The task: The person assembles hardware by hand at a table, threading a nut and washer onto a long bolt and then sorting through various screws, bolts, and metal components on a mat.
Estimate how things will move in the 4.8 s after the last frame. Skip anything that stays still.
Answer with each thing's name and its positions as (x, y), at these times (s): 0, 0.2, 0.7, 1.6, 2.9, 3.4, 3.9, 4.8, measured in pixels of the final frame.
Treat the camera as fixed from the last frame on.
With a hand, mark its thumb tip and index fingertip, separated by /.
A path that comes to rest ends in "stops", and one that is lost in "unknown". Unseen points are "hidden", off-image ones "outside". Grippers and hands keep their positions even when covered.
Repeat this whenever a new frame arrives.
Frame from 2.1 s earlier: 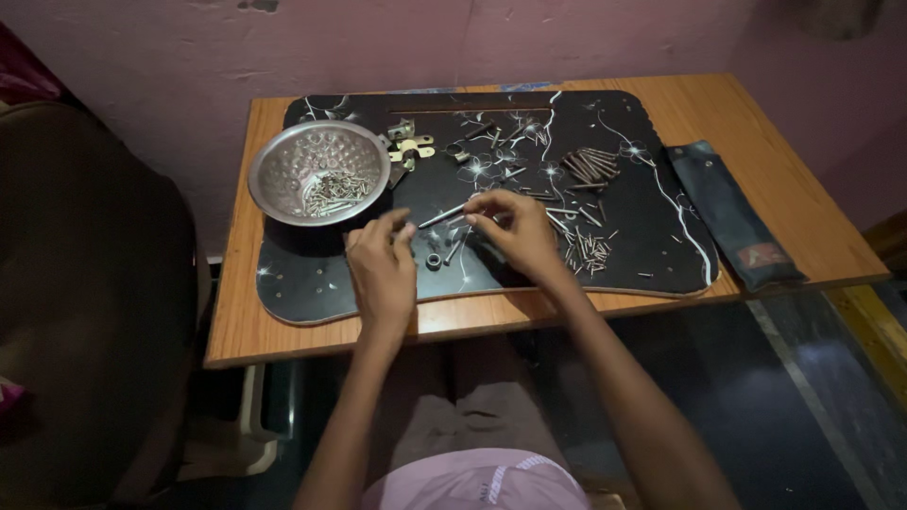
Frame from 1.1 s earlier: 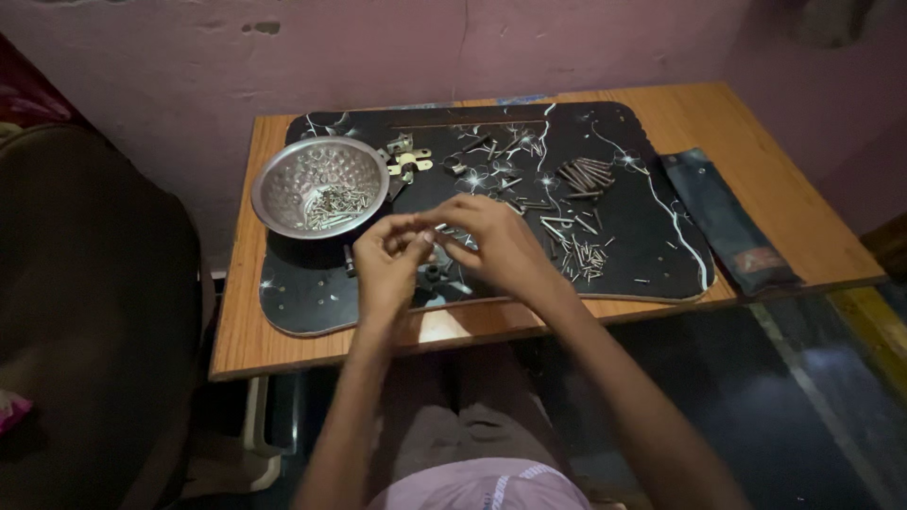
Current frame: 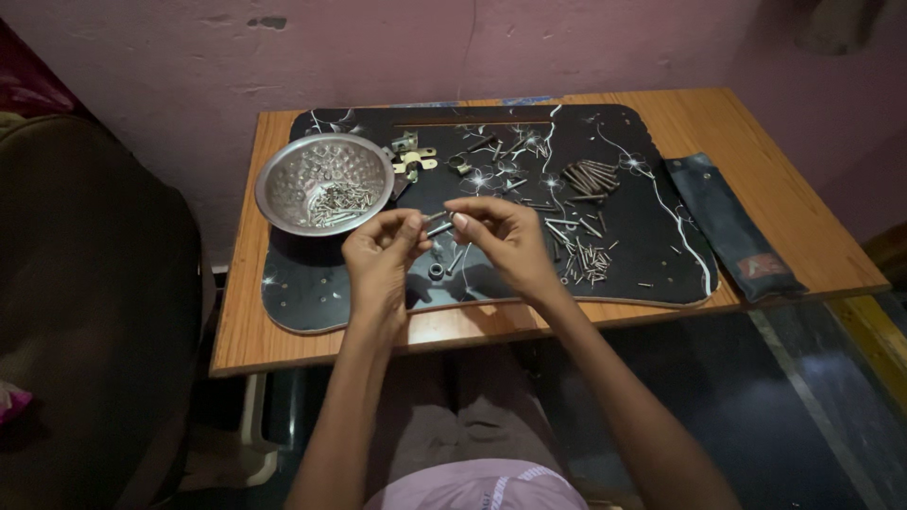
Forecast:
short silver bolt: (434, 217) (435, 217) (435, 222) (451, 225) (452, 230) stops
small metal nut: (449, 214) (451, 213) (449, 218) (462, 219) (462, 229) hidden hidden hidden
left hand: (417, 217)/(419, 215) (418, 219)/(418, 216) (422, 219)/(422, 216) (440, 223)/(448, 226) (445, 220)/(448, 226) stops
right hand: (458, 221)/(448, 206) (461, 216)/(450, 203) (457, 223)/(445, 207) (465, 224)/(458, 208) (467, 227)/(462, 222) (473, 227)/(484, 224) (453, 243)/(469, 223) (483, 214)/(478, 242)

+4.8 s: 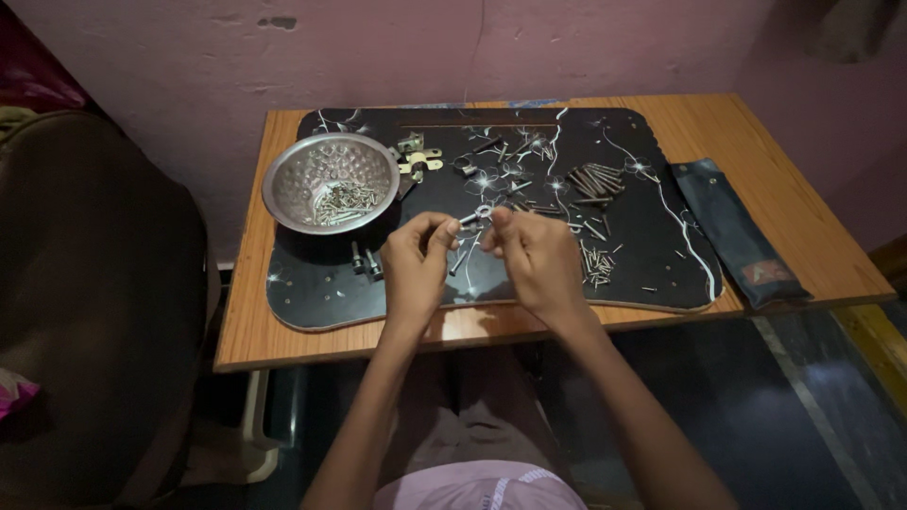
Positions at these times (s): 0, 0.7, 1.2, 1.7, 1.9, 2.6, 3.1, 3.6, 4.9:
left hand: (455, 219)/(458, 228) (457, 223)/(459, 233) (458, 222)/(463, 230) (458, 225)/(463, 233) (455, 221)/(458, 230) (454, 223)/(458, 232) (460, 224)/(451, 213) (457, 223)/(463, 234) (449, 277)/(447, 257)
right hand: (491, 214)/(485, 242) (483, 215)/(478, 219) (473, 233)/(487, 212) (476, 225)/(471, 231) (465, 244)/(479, 217) (460, 242)/(469, 224) (470, 231)/(470, 221) (479, 225)/(476, 219) (464, 284)/(457, 266)

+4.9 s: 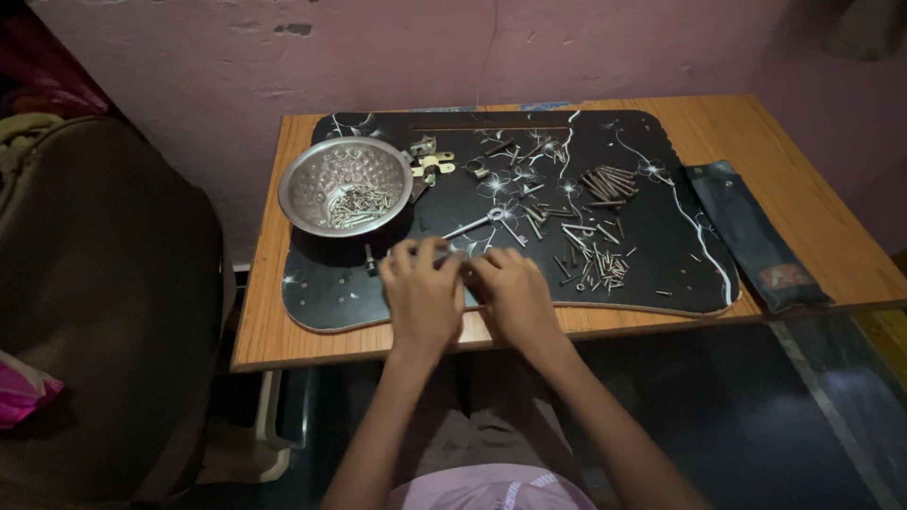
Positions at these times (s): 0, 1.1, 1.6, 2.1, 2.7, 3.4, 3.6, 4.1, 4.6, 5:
long thick silver bolt: (465, 228) (465, 228) (465, 228) (480, 230) (493, 260) stops
left hand: (459, 277)/(458, 258) (484, 273)/(477, 243) (493, 280)/(496, 257) (465, 277)/(473, 254) (504, 273)/(503, 259) (488, 272)/(498, 254) stops
right hand: (475, 284)/(468, 267) (526, 251)/(534, 223) (543, 246)/(551, 226) (549, 226)/(580, 203) (550, 229)/(570, 205) (613, 216)/(602, 203) (613, 227)/(604, 205) (600, 218)/(600, 205) (615, 212)/(621, 197) (593, 197)/(624, 167)

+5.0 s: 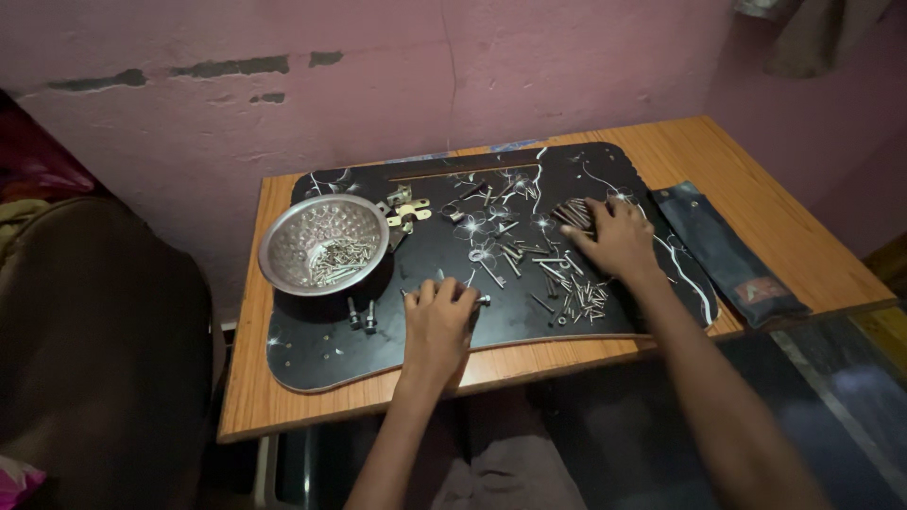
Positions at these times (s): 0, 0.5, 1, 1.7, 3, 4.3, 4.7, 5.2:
left hand: (467, 318)/(475, 296) (468, 318)/(477, 297) (468, 315)/(475, 296) (472, 310)/(476, 298) (475, 310)/(475, 296) (479, 307)/(475, 278) (478, 306)/(474, 283) (479, 307)/(473, 285)
right hand: (564, 230)/(590, 198) (563, 231)/(581, 198) (564, 223)/(588, 192) (560, 269)/(564, 263) (516, 266)/(513, 255) (524, 268)/(519, 259) (539, 267)/(537, 251) (514, 272)/(513, 254)

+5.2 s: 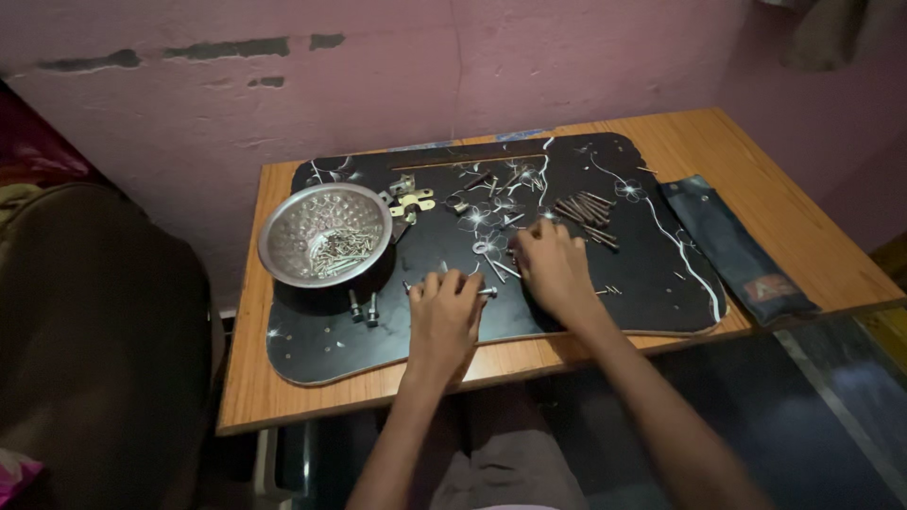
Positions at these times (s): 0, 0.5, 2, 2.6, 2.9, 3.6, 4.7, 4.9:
large hex nut: hidden hidden (437, 308) (436, 315) (434, 310) (437, 281) (467, 268) (467, 267)
thin silver screw: hidden hidden (440, 249) (388, 264) (405, 270) (419, 285) (332, 281) (323, 281)
left hand: (486, 298)/(481, 276) (488, 298)/(483, 276) (423, 248)/(418, 239) (374, 247)/(389, 263) (386, 261)/(386, 265) (403, 287)/(396, 274) (311, 267)/(331, 285) (297, 269)/(316, 283)
right hand: (522, 262)/(521, 244) (524, 223)/(517, 206) (470, 272)/(463, 249) (442, 323)/(434, 304) (443, 320)/(429, 300) (442, 291)/(435, 273) (463, 278)/(473, 265) (464, 268)/(474, 254)

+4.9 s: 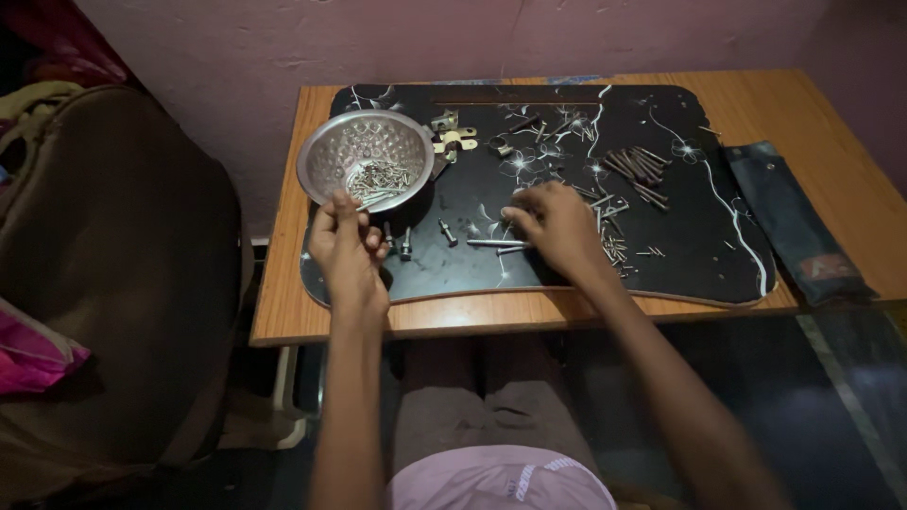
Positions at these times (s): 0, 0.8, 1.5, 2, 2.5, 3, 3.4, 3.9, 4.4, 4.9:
thin silver screw: (363, 208) (555, 283) (559, 297) (562, 297) (531, 271) (468, 215) (474, 235) (480, 232) (487, 229) hidden
left hand: (338, 192)/(355, 209) (559, 302)/(564, 295) (565, 324)/(568, 318) (570, 327)/(571, 320) (532, 292)/(538, 278) (463, 229)/(467, 217) (461, 232)/(468, 225) (476, 241)/(476, 236) (471, 237)/(476, 228) (477, 240)/(466, 223)
right hand: (504, 213)/(516, 201) (636, 222)/(635, 207) (664, 229)/(657, 212) (702, 223)/(700, 207) (658, 197)/(659, 180) (584, 182)/(560, 150) (574, 172)/(555, 151) (549, 163)/(549, 145) (503, 230)/(495, 220) (549, 187)/(547, 178)

